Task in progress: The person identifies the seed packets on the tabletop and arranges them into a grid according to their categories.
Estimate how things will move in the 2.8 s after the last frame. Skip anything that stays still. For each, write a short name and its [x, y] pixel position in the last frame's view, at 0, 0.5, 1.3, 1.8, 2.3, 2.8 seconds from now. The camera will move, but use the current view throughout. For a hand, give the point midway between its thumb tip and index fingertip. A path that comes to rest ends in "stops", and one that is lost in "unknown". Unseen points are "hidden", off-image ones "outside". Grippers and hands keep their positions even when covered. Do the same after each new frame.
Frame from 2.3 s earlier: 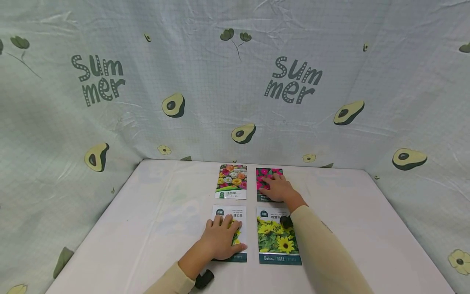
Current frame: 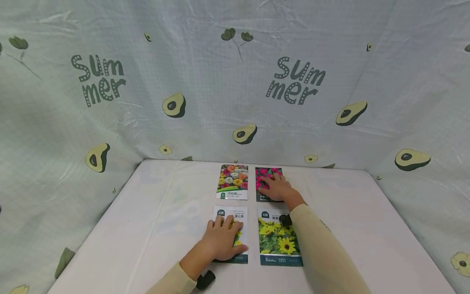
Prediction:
left hand: [242, 237] [243, 236] [240, 234] [220, 210] [198, 194] [190, 190]

